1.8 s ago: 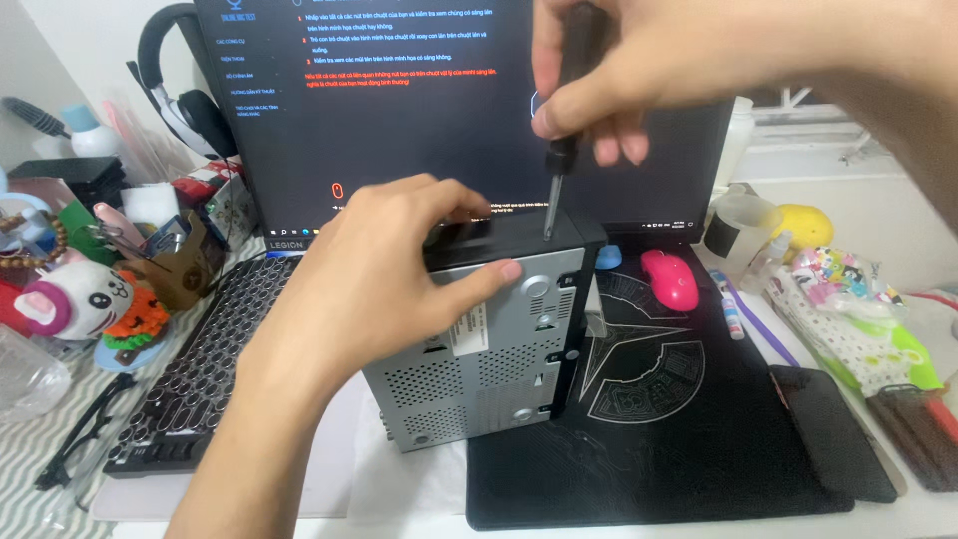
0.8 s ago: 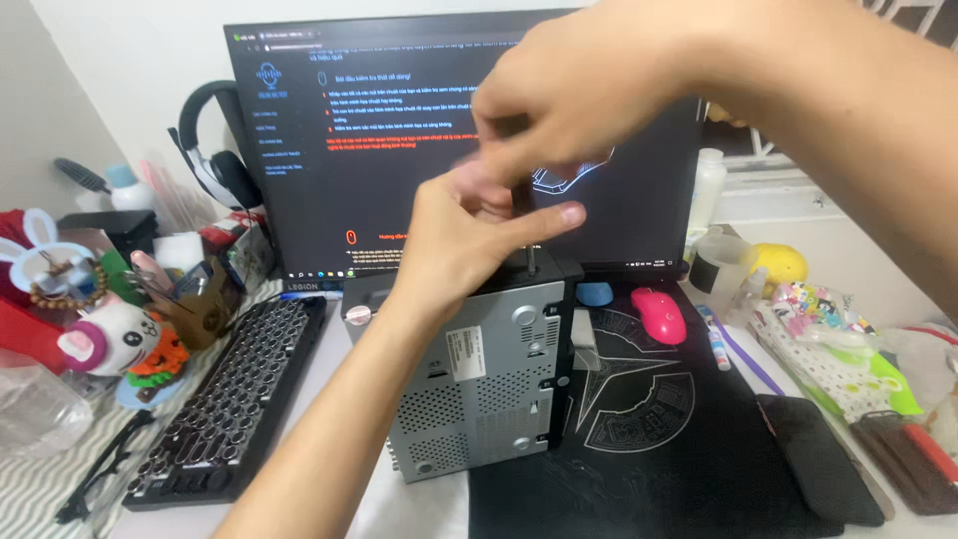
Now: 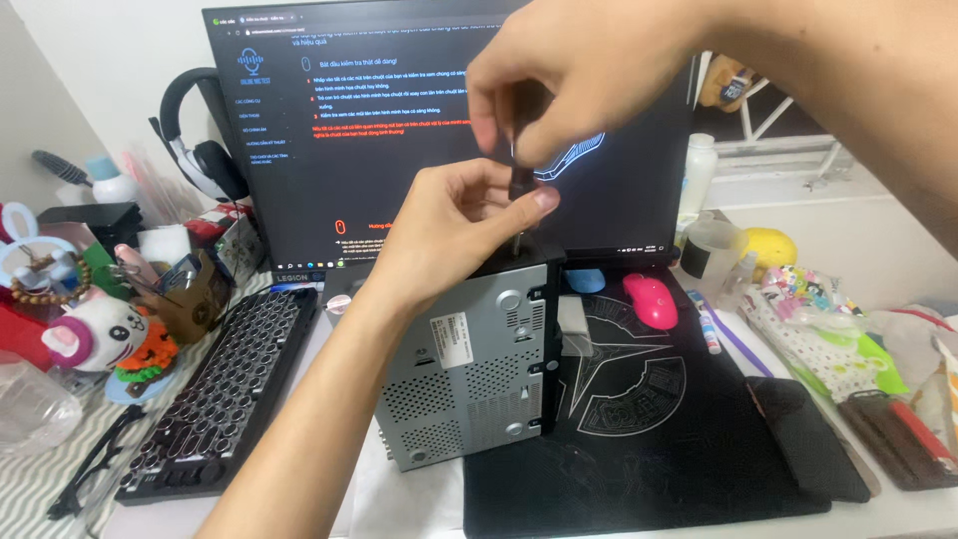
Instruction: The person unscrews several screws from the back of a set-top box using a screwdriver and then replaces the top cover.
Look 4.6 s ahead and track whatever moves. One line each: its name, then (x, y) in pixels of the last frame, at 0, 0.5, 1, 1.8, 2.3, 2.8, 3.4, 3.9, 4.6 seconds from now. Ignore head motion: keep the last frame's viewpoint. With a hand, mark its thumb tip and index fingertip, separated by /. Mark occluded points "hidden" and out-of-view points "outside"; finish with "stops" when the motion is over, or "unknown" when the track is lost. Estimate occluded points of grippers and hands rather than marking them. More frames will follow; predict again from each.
black and silver set-top box: (454, 359) (452, 356) (463, 351) (399, 349) (338, 381) (329, 358) (327, 358) (318, 354) (315, 350)
black-handled screwdriver: (522, 162) (523, 157) (523, 205) (415, 254) (376, 195) (350, 167) (338, 162) stops
small metal screw: (523, 258) (523, 258) (523, 258) (523, 258) hidden hidden hidden hidden (355, 235)
left hand: (553, 199)/(534, 208) (520, 251)/(508, 263) (487, 351)/(428, 300) (402, 368)/(351, 329) (401, 329)/(388, 263) (379, 249)/(362, 264) (371, 240)/(361, 250) (367, 234)/(354, 238) (348, 265)/(360, 235)
right hand: (516, 165)/(501, 149) (478, 158)/(504, 150) (478, 209)/(550, 185) (375, 263)/(403, 225) (385, 198)/(361, 197) (330, 185)/(319, 151) (286, 163)/(335, 149) (335, 166)/(328, 157) (327, 176)/(312, 149)

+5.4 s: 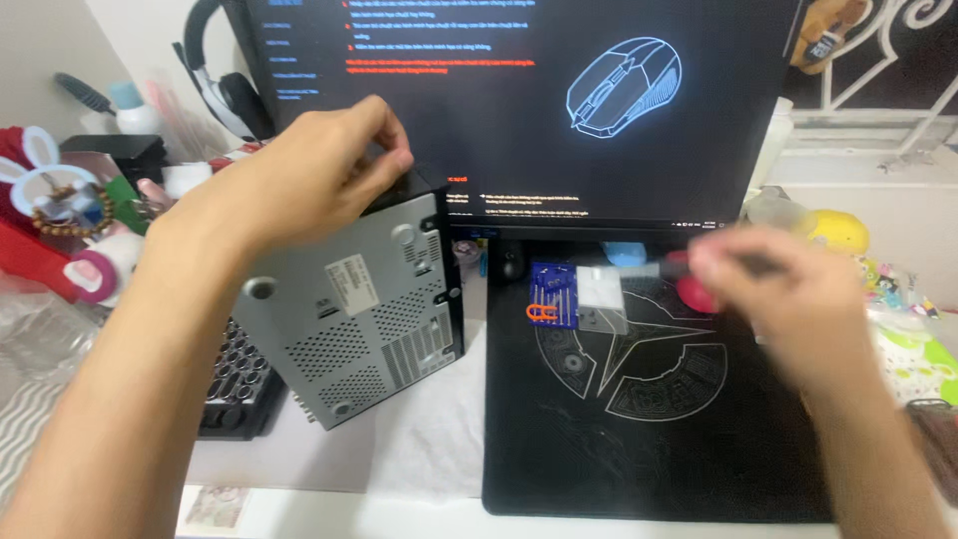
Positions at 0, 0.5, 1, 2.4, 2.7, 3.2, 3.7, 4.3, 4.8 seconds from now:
black and silver set-top box: (352, 299) (393, 317) (393, 317) (368, 305) (371, 320) (318, 324) (313, 329) stops
black-handled screwdriver: (696, 268) (630, 452) (760, 514) hidden hidden (296, 114) (152, 158) (172, 161) (171, 165)
left hand: (405, 160)/(398, 164) (512, 195)/(505, 192) (595, 302)/(582, 312) (336, 399)/(299, 370) (353, 413)/(321, 385) (297, 271)/(248, 187) (300, 268)/(262, 242) (302, 269)/(257, 244) (302, 273)/(254, 256)
right hand: (694, 261)/(691, 259) (572, 393)/(561, 390) (689, 444)/(675, 453) (443, 272)/(435, 198) (434, 260)/(418, 198) outside outside outside outside

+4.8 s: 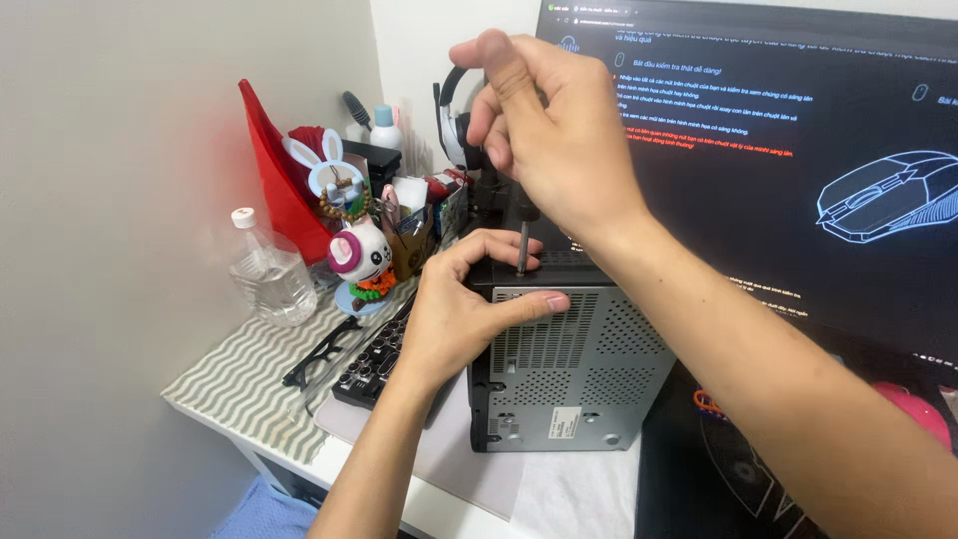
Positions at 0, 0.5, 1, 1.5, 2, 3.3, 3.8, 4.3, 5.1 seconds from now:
black and silver set-top box: (566, 359) (576, 362) (596, 385) (589, 370) (580, 362) (575, 357) (570, 355) (572, 356) (570, 348)
black-handled screwdriver: (527, 198) (534, 188) (557, 223) (557, 213) (529, 196) (524, 201) (526, 204) (525, 206) (510, 196)
left hand: (563, 303)/(524, 278) (508, 212)/(528, 176) (557, 212)/(575, 245) (550, 202)/(568, 205) (510, 183)/(532, 213) (506, 187)/(527, 209) (511, 188)/(530, 211) (516, 188)/(543, 191) (545, 220)/(535, 192)
right hand: (484, 40)/(450, 69) (525, 88)/(469, 30) (553, 135)/(493, 122) (561, 114)/(515, 70) (521, 118)/(482, 75) (518, 121)/(475, 93) (517, 119)/(495, 98) (452, 111)/(484, 75) (472, 127)/(446, 107)

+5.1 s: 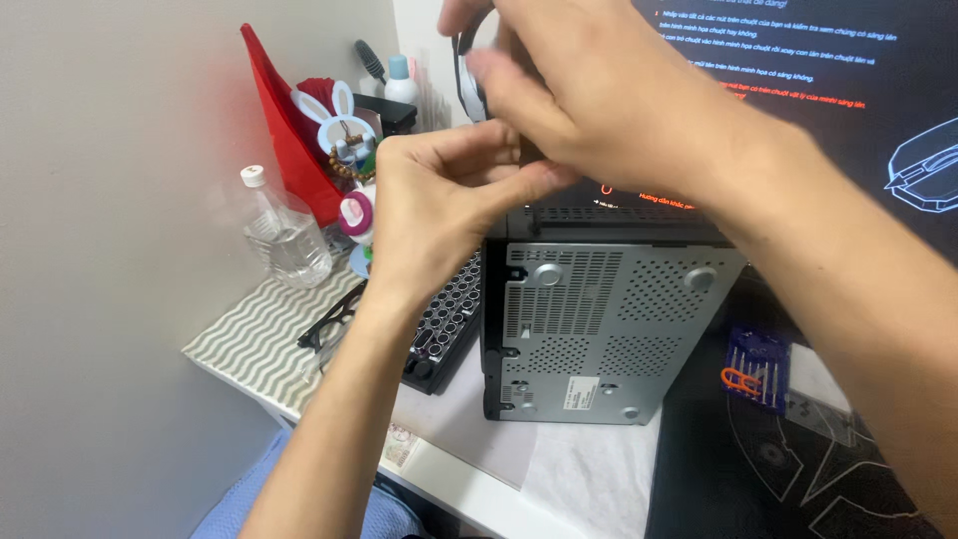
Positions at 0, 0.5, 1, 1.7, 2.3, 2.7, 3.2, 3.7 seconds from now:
black and silver set-top box: (599, 322) (599, 326) (601, 331) (613, 329) (614, 328) (616, 330) (616, 337) (621, 336)
black-handled screwdriver: (534, 147) (543, 145) (554, 144) (550, 144) (556, 136) (552, 135) (557, 139) (547, 134)
left hand: (574, 174)/(564, 142) (579, 259)/(562, 177) (579, 260)/(560, 191) (583, 257)/(551, 215) (584, 258)/(557, 201) (588, 260)/(570, 218) (562, 211)/(570, 213) (545, 205)/(582, 213)
right hand: (491, 62)/(461, 38) (502, 100)/(532, 85) (518, 120)/(522, 114) (514, 123)/(526, 125) (570, 163)/(516, 146) (560, 169)/(539, 148) (496, 117)/(586, 113) (542, 136)/(521, 142)

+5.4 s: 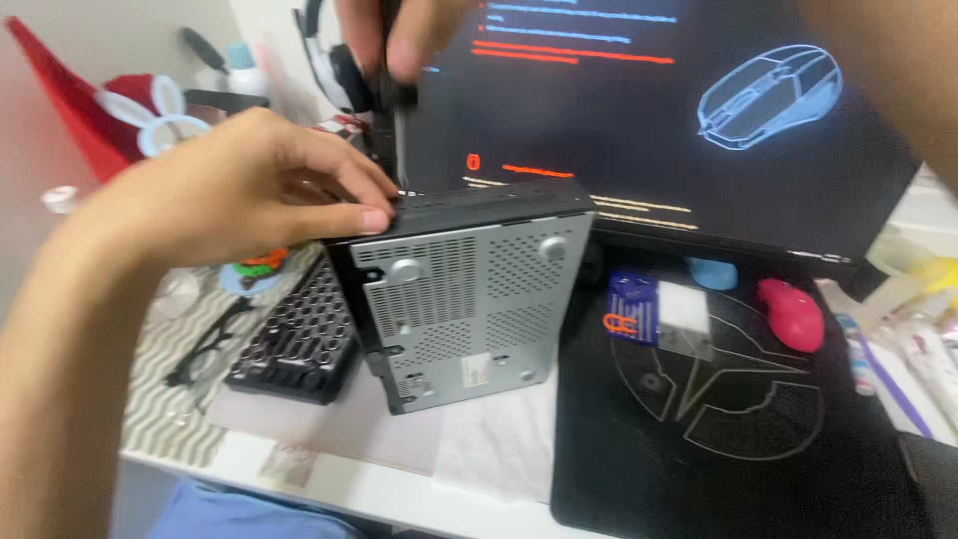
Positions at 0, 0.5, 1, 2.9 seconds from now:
black and silver set-top box: (461, 296) (453, 288) (442, 293) (515, 476)
black-handled screwdriver: hidden hidden (862, 288) (797, 432)
left hand: (379, 229)/(390, 225) (375, 200)/(334, 204) (736, 399)/(700, 386) outside/(394, 504)

